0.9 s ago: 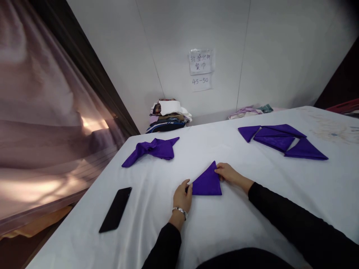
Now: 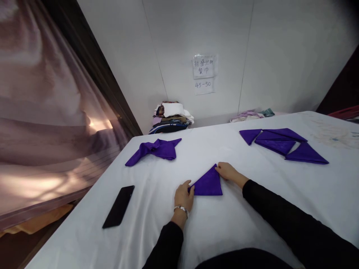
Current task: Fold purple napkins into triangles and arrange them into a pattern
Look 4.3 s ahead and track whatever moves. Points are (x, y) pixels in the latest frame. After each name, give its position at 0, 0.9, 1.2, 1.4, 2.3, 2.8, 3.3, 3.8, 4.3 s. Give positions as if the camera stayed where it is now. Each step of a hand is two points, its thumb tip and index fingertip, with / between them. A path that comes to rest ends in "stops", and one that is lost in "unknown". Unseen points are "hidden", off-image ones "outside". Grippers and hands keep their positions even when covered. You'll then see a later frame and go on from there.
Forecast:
left hand: (192, 187)/(191, 181) (214, 189)/(211, 177) (216, 194)/(210, 179) (217, 193)/(209, 177) (211, 187)/(205, 176) (207, 189)/(201, 177) (191, 197)/(185, 184) (215, 196)/(203, 180) (213, 197)/(204, 180)
right hand: (215, 168)/(218, 171) (217, 170)/(220, 173) (213, 169)/(214, 168) (205, 178)/(202, 172) (203, 172)/(201, 159) (203, 174)/(200, 163) (203, 177)/(201, 165) (205, 174)/(202, 166) (219, 165)/(213, 157)

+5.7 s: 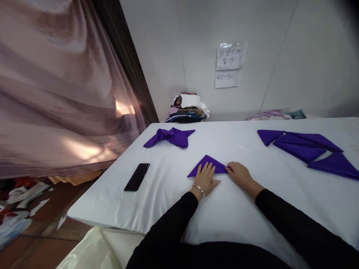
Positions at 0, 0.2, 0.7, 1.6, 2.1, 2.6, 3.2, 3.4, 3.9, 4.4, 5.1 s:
left hand: (219, 179)/(215, 166) (220, 180)/(213, 166) (217, 180)/(211, 165) (191, 177)/(194, 172) (188, 179)/(191, 178) (187, 179)/(187, 182) (179, 181)/(181, 182) (185, 182)/(186, 176) (185, 181)/(189, 180) (216, 172)/(210, 161) (208, 173)/(211, 163)
right hand: (227, 167)/(228, 170) (225, 167)/(222, 165) (212, 175)/(210, 162) (216, 178)/(213, 165) (216, 180)/(213, 167) (216, 179)/(213, 167) (216, 179)/(214, 167) (216, 179)/(214, 167) (216, 179)/(214, 167) (215, 179)/(214, 165) (208, 179)/(207, 160)

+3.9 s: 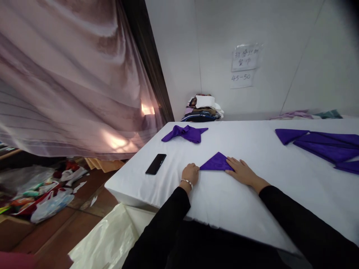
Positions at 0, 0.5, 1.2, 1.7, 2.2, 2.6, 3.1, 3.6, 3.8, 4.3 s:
left hand: (197, 170)/(200, 170) (226, 165)/(221, 155) (219, 166)/(222, 158) (223, 164)/(219, 154) stops
right hand: (226, 171)/(225, 160) (225, 170)/(225, 158) (217, 168)/(217, 152) (226, 171)/(226, 155) (224, 167)/(224, 152) (222, 169)/(222, 154) (236, 172)/(237, 158) (215, 165)/(216, 152) (219, 167)/(219, 154) (233, 172)/(233, 159)

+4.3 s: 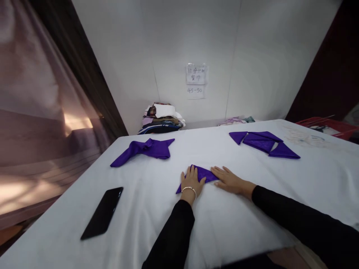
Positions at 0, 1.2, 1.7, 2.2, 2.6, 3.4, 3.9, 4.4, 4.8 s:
purple napkin folded into a triangle: (197, 176) (197, 174) (195, 174) (206, 174) (229, 173) (250, 153) (250, 150) stops
left hand: (204, 177)/(196, 168) (192, 168)/(189, 162) (189, 167)/(189, 168) (198, 168)/(196, 169) (209, 172)/(204, 168) (216, 174)/(213, 172) stops

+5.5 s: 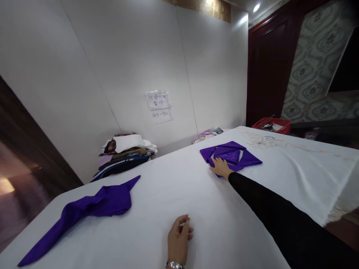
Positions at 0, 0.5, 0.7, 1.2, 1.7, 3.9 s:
purple napkin folded into a triangle: (220, 168) (219, 169) (220, 169) (222, 167) (223, 168) (219, 176)
left hand: (190, 218)/(189, 217) (190, 217)/(190, 217) (190, 217)/(189, 217) (191, 218)/(190, 217) (191, 219)/(191, 219) outside
right hand: (212, 167)/(211, 160) (214, 170)/(210, 162) (212, 168)/(210, 160) (217, 177)/(212, 170) (206, 173)/(204, 167) outside

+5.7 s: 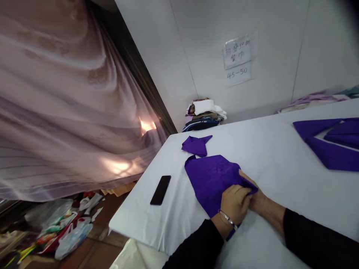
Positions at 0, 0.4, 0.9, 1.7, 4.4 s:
loose unfolded purple napkin: (214, 182) (216, 183) (208, 182) (211, 187) (251, 223)
left hand: (251, 197)/(254, 193) (245, 197)/(247, 199) (228, 183)/(218, 193) (225, 186)/(221, 196) (180, 198)/(177, 189)

